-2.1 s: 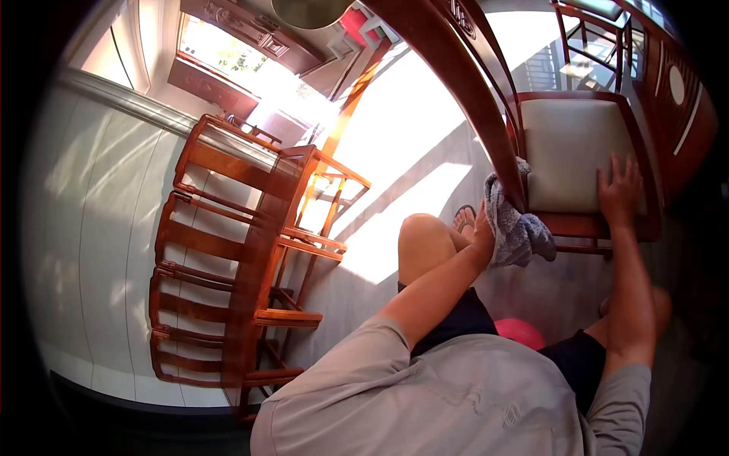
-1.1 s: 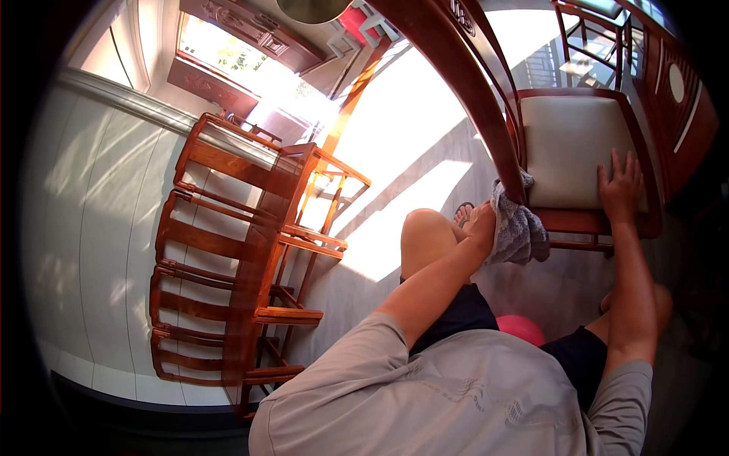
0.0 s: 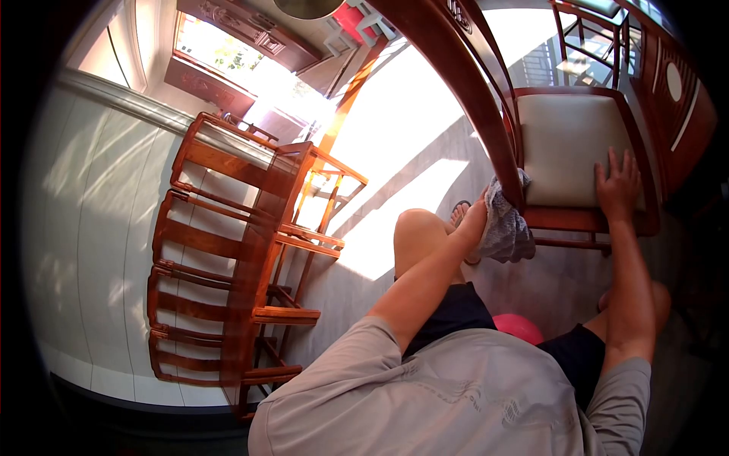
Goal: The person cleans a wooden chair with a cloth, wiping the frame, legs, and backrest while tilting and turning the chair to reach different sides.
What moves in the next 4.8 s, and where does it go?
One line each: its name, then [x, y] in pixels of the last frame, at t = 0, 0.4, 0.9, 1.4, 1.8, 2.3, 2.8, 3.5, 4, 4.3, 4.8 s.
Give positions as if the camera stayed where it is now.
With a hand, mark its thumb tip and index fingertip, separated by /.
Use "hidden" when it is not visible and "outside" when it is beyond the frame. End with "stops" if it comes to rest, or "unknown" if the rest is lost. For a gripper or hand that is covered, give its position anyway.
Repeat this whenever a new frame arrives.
grey striped cloth: [503, 228] [501, 227] [501, 228] [521, 226] [516, 230] [505, 229] [503, 227] [504, 231] [511, 233] [521, 223] [515, 226]
left hand: [497, 191]/[510, 185] [494, 195]/[503, 181] [481, 194]/[498, 192] [519, 233]/[515, 207] [510, 258]/[519, 219] [507, 217]/[503, 200] [514, 226]/[509, 213] [508, 230]/[505, 211] [507, 254]/[515, 217] [488, 239]/[507, 213] [490, 243]/[505, 218]

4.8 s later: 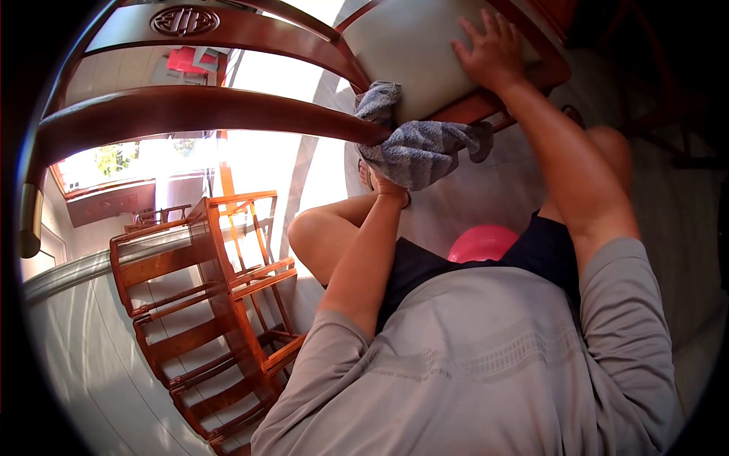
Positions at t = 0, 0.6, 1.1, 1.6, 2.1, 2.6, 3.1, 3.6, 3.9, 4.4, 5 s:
grey striped cloth: [415, 148] [408, 156] [392, 165] [393, 168] [413, 142] [419, 145] [417, 156] [411, 163] [396, 169] [422, 150] [419, 151]
left hand: [401, 179]/[400, 148] [415, 171]/[397, 144] [368, 150]/[388, 143] [385, 172]/[381, 155] [409, 172]/[392, 141] [410, 173]/[401, 145] [418, 173]/[408, 143] [379, 155]/[371, 141] [372, 166]/[376, 151] [414, 152]/[388, 135] [419, 182]/[410, 149]

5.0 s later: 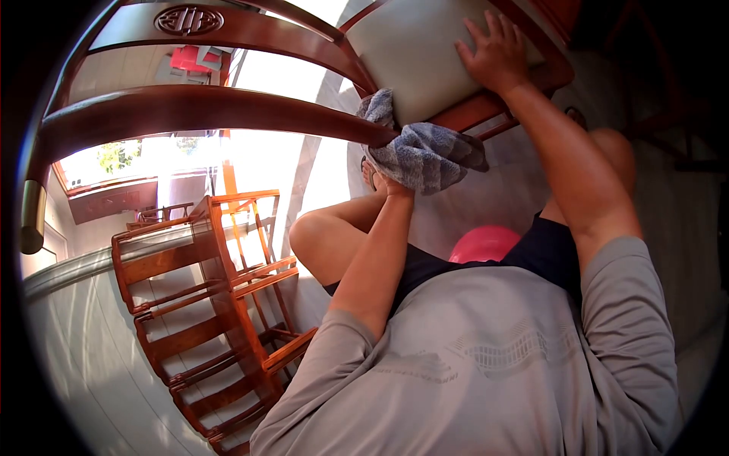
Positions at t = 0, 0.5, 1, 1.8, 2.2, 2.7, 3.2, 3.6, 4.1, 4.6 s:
grey striped cloth: [421, 153] [416, 153] [418, 153] [397, 168] [417, 146] [408, 151] [412, 152] [379, 139] [406, 149] [394, 168]
left hand: [420, 183]/[412, 150] [398, 167]/[405, 140] [393, 160]/[397, 140] [368, 161]/[373, 143] [425, 182]/[404, 127] [390, 143]/[402, 131] [405, 146]/[399, 132] [373, 129]/[366, 113] [427, 153]/[417, 132] [377, 154]/[379, 132]

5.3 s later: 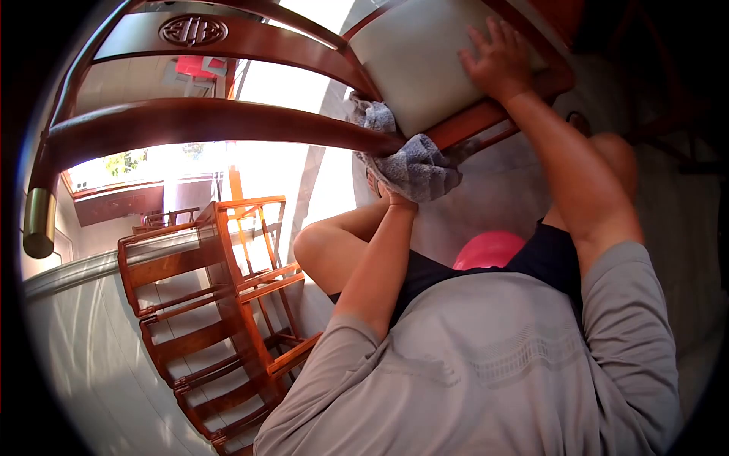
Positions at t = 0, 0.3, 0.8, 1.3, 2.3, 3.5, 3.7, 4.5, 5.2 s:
grey striped cloth: [412, 166] [407, 173] [406, 173] [397, 185] [417, 171] [414, 165] [416, 161] [405, 157] [403, 166]
left hand: [438, 179]/[437, 155] [404, 165]/[402, 149] [427, 175]/[410, 144] [406, 179]/[385, 155] [431, 186]/[424, 158] [434, 177]/[422, 154] [457, 182]/[445, 158] [435, 158]/[424, 140] [418, 168]/[414, 158]

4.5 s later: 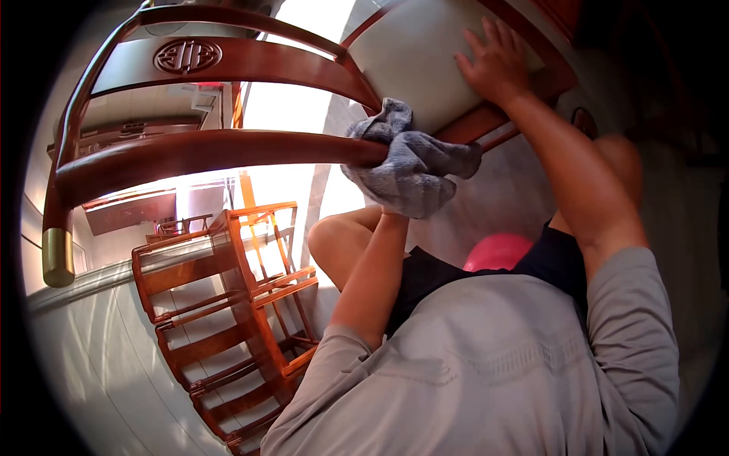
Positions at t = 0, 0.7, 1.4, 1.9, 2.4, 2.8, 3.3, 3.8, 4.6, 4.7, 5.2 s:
grey striped cloth: [408, 166] [408, 174] [347, 164] [303, 152] [410, 162] [281, 167] [221, 136] [139, 184] [255, 141] [236, 156] [152, 200]
left hand: [438, 166]/[426, 149] [423, 175]/[419, 165] [345, 135]/[336, 135] [293, 122]/[294, 128] [406, 151]/[410, 159] [200, 148]/[217, 145] [163, 154]/[173, 141] [130, 189]/[135, 170] [233, 136]/[243, 109] [209, 152]/[218, 121] [125, 213]/[126, 190]

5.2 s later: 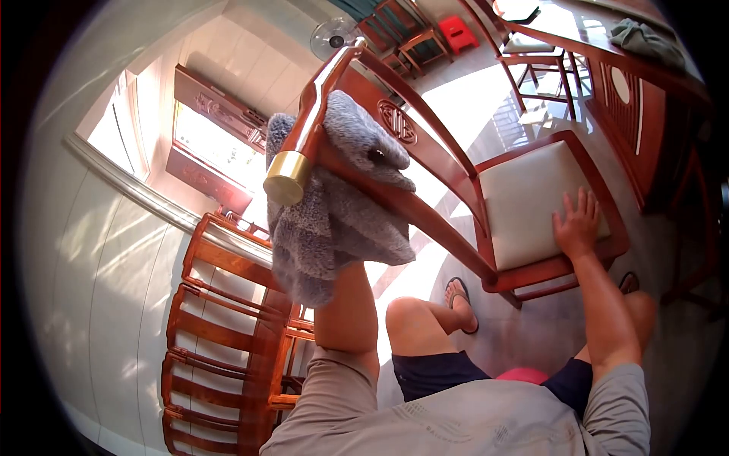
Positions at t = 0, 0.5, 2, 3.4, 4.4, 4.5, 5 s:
grey striped cloth: [330, 203] [272, 206] [391, 84] [327, 139] [451, 139] [467, 152] [277, 107]
left hand: [304, 193]/[311, 179] [317, 208]/[313, 201] [452, 123]/[447, 111] [363, 124]/[350, 117] [448, 139]/[438, 129] [463, 161]/[454, 150] [326, 97]/[329, 82]

